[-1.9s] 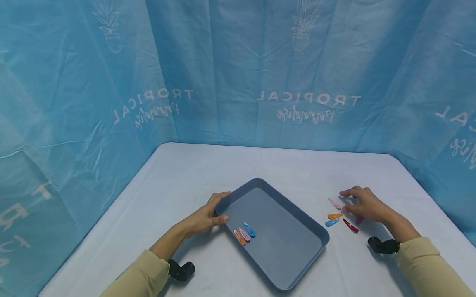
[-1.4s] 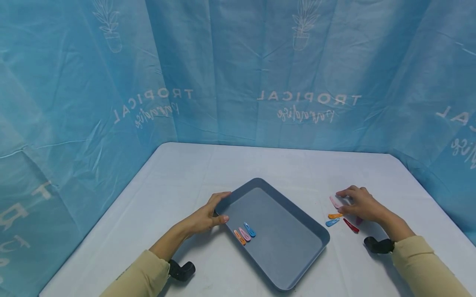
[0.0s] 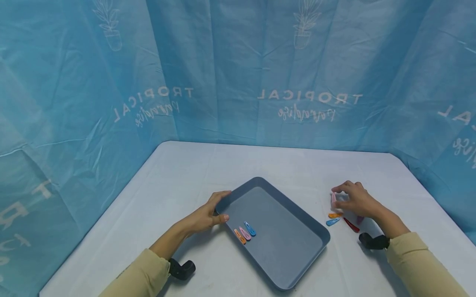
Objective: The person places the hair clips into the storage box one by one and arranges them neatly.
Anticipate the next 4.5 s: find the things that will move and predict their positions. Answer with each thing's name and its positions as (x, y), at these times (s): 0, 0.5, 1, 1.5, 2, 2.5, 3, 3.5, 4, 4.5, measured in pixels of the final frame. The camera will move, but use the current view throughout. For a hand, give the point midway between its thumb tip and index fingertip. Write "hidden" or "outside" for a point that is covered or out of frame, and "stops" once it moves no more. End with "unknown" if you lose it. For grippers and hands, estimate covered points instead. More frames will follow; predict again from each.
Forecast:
light pink hair clip: (334, 200) (317, 187) (289, 191) (268, 204) (257, 215) (255, 223) stops
right hand: (325, 198) (309, 188) (281, 192) (261, 203) (250, 215) (247, 222) (246, 224) (247, 225) (261, 210) (308, 202)

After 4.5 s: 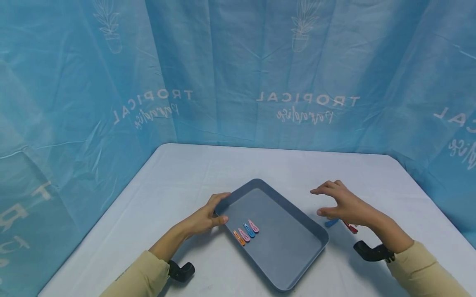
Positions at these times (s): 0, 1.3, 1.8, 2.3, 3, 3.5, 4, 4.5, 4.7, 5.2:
red hair clip: (352, 229) (352, 229) (349, 226) (350, 226) (347, 226) (347, 225) (347, 225) (337, 215) (325, 209) (286, 205)
right hand: (307, 203) (346, 225) (342, 223) (352, 224) (344, 224) (339, 224) (338, 225) (328, 215) (317, 210) (279, 206)

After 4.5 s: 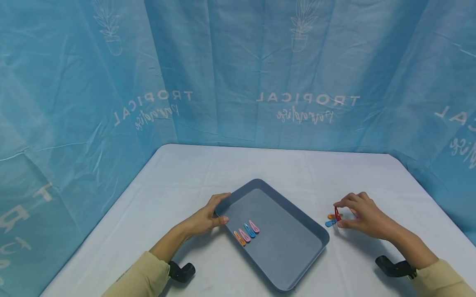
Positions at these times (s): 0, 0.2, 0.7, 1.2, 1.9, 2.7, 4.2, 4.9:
red hair clip: (337, 214) (325, 209) (286, 206) (265, 213) (257, 222) stops
right hand: (328, 215) (317, 210) (279, 206) (258, 214) (250, 223) (319, 196) (343, 210) (342, 210)

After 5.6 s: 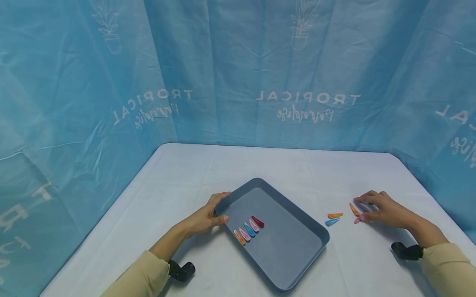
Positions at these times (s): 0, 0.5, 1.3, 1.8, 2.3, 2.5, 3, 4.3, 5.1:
orange hair clip: (355, 210) (354, 209) (336, 195) (298, 192) (267, 210) (262, 214) stops
right hand: (348, 210) (345, 210) (329, 196) (291, 193) (259, 208) (255, 214) (255, 218) (337, 218) (327, 216)

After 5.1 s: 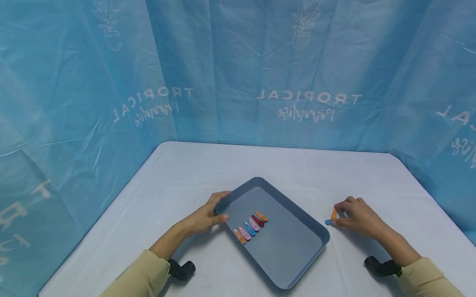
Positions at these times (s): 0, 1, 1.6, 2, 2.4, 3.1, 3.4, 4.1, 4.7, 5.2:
orange hair clip: (334, 215) (318, 199) (277, 201) (269, 208) (267, 213) stops
right hand: (327, 216) (311, 200) (270, 200) (261, 208) (259, 214) (261, 211) (287, 198) (330, 224) (327, 219) (325, 219)

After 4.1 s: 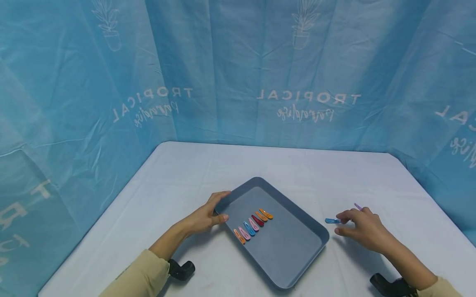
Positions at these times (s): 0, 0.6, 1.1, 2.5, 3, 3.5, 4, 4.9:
blue hair clip: (332, 221) (331, 219) (332, 219) (274, 199) (271, 209) stops
right hand: (329, 224) (326, 219) (325, 219) (266, 201) (264, 209) (265, 206) (308, 194) (345, 218)

